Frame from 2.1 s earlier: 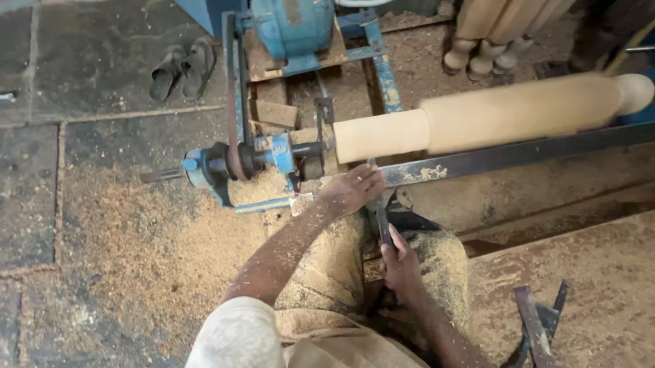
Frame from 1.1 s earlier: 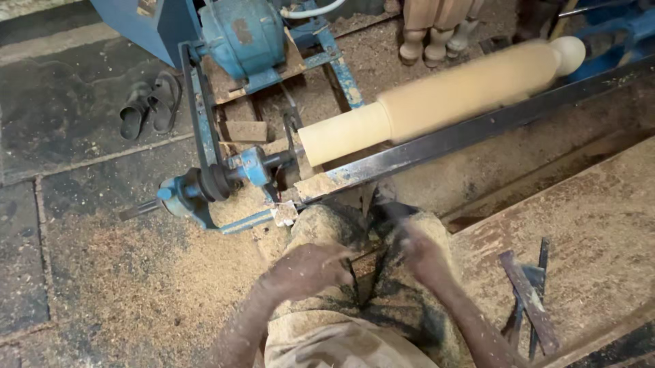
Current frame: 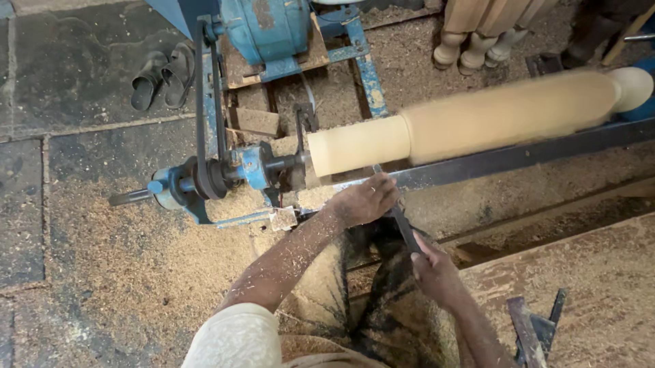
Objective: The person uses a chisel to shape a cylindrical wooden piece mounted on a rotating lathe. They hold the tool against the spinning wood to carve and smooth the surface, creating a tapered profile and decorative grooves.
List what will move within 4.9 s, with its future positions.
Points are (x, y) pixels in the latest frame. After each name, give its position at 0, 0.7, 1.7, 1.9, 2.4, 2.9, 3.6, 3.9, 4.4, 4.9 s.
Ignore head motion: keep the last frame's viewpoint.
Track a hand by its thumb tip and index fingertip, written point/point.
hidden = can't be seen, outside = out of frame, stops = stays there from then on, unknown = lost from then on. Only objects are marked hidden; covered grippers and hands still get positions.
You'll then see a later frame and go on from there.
long pointed steel chisel: (402, 225) (407, 218) (391, 217) (396, 220) (411, 221) (411, 222) (396, 221) (397, 224) (469, 332) (461, 322)
wide chisel with wooden handle: (534, 346) (534, 346) (534, 346) (534, 346) (534, 346) (534, 346) (534, 346) (534, 346) (534, 346) (531, 359)
left hand: (383, 194)/(389, 186) (385, 205)/(386, 185) (386, 196)/(405, 180) (384, 197)/(406, 182) (384, 199)/(403, 181) (384, 197)/(399, 178) (390, 191)/(409, 173) (384, 190)/(406, 176) (272, 244)/(269, 217) (280, 267)/(274, 242)
right hand: (415, 257)/(415, 229) (432, 244)/(429, 227) (384, 249)/(394, 230) (394, 254)/(401, 235) (421, 251)/(419, 225) (426, 250)/(430, 232) (391, 249)/(398, 230) (399, 250)/(404, 232) outside/(479, 356) outside

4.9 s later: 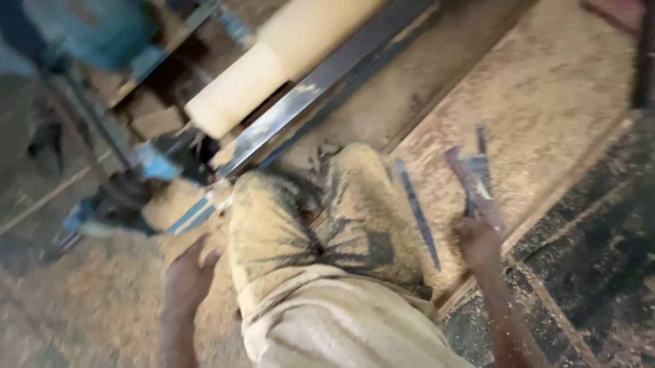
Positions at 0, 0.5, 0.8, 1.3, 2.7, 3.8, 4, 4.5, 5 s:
long pointed steel chisel: (418, 213) (418, 213) (418, 213) (418, 213) (418, 213) (418, 213) (394, 209) (440, 261) (372, 163)
wide chisel with wooden handle: (472, 199) (462, 199) (463, 205) (343, 154) (303, 140) (487, 181) stops
reddish-brown sandpaper strip: (473, 186) (473, 186) (473, 186) (473, 186) (473, 186) (473, 186) (408, 204) (437, 174) (402, 160)
left hand: (219, 252)/(205, 235) (344, 362)/(362, 313) outside/(374, 335) (280, 165)/(275, 142) (277, 135)/(285, 109) (240, 209)/(232, 190) (259, 212)/(254, 195) (407, 238)/(423, 223) (392, 167)/(393, 167)
right hand: (466, 224)/(472, 217) (455, 222)/(465, 217) (450, 239)/(464, 235) (361, 198)/(362, 186) (313, 169)/(323, 150) (410, 248)/(414, 230) (401, 251)/(406, 238) (436, 268)/(435, 280) (415, 219)/(408, 197)

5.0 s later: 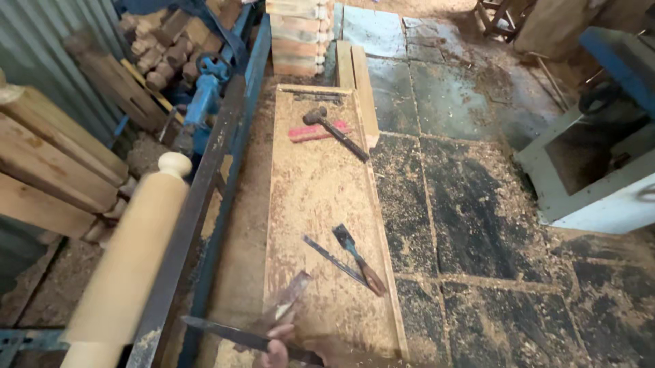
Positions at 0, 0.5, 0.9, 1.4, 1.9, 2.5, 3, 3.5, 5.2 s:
long pointed steel chisel: (251, 340) (305, 292) (269, 307) outside (184, 365) (189, 360) (189, 366) (190, 362) (195, 358)
reddish-brown sandpaper strip: (287, 302) (284, 313) (308, 293) stops
left hand: (286, 311)/(286, 310) (300, 308)/(297, 302) (256, 348)/(243, 336) outside/(175, 350) outside/(161, 346) outside/(161, 345) (174, 367)/(168, 342) stops
right hand: (312, 361)/(297, 343) (336, 321)/(336, 321) (309, 327)/(308, 329) outside outside/(217, 353) (222, 367)/(211, 350) outside/(212, 353) outside/(210, 352) (226, 365)/(219, 344)

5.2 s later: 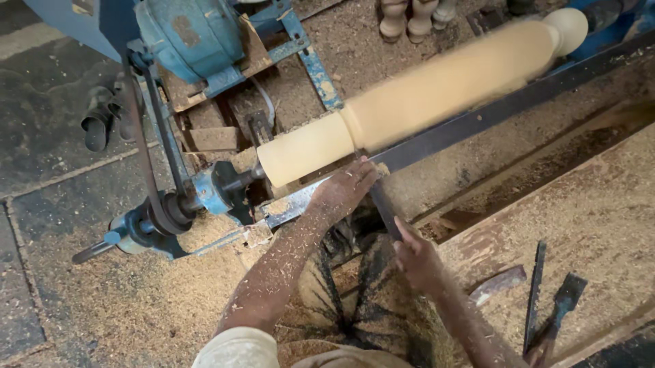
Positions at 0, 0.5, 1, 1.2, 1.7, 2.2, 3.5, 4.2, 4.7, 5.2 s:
left hand: (358, 191)/(370, 172) (362, 186)/(375, 168) (359, 184)/(372, 168) (356, 188)/(372, 168) (358, 187)/(369, 168) (357, 187)/(367, 169) (355, 176)/(365, 161) (361, 179)/(369, 164) (356, 182)/(369, 164) (358, 186)/(368, 168)
right hand: (396, 243)/(400, 220) (385, 249)/(390, 223) (401, 238)/(402, 211) (403, 240)/(403, 213) (399, 238)/(400, 220) (385, 243)/(386, 221) (384, 240)/(391, 217) (395, 240)/(397, 214) (381, 238)/(385, 215) (379, 243)/(383, 221)

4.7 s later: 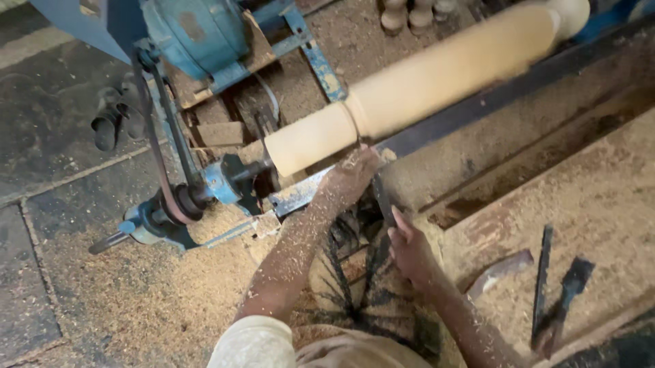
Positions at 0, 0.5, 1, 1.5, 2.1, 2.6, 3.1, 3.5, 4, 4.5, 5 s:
long pointed steel chisel: (384, 201) (383, 204) (387, 201) (389, 198) (392, 195) (388, 200) (417, 208) (376, 214) (376, 201) (382, 203) (389, 202)
left hand: (363, 173)/(375, 154) (364, 176)/(375, 159) (370, 174)/(381, 157) (368, 171)/(376, 154) (366, 167)/(374, 147) (370, 166)/(377, 145) (422, 218)/(411, 215) (366, 197)/(374, 175) (369, 183)/(381, 164) (369, 179)/(381, 160) (361, 185)/(372, 164)
right hand: (390, 229)/(393, 206) (387, 234)/(391, 212) (395, 236)/(399, 210) (398, 231)/(402, 204) (404, 222)/(404, 197) (400, 223)/(399, 197) (419, 254)/(421, 238) (379, 243)/(374, 248) (373, 231)/(380, 207) (383, 234)/(394, 213) (405, 224)/(400, 204)

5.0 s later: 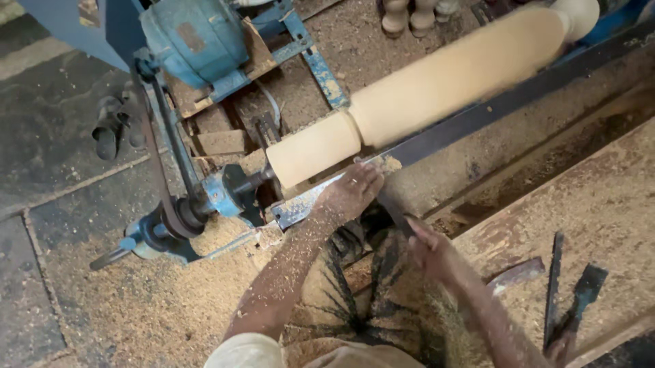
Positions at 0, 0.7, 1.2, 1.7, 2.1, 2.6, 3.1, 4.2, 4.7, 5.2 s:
long pointed steel chisel: (396, 215) (386, 217) (385, 212) (400, 210) (390, 215) (389, 212) (389, 212) (393, 210) (422, 233) (371, 223)
left hand: (368, 198)/(378, 176) (369, 196)/(378, 176) (367, 191)/(378, 170) (370, 194)/(376, 173) (369, 192)/(378, 172) (369, 187)/(378, 167) (370, 186)/(380, 163) (373, 186)/(382, 166) (398, 238)/(408, 223) (359, 219)/(371, 195)
right hand: (413, 237)/(408, 217) (391, 248)/(392, 226) (392, 246)/(395, 221) (414, 234)/(410, 219) (399, 243)/(402, 224) (396, 241)/(398, 222) (395, 241)/(399, 223) (403, 238)/(406, 219) (444, 266)/(432, 238) (371, 259)/(365, 267)

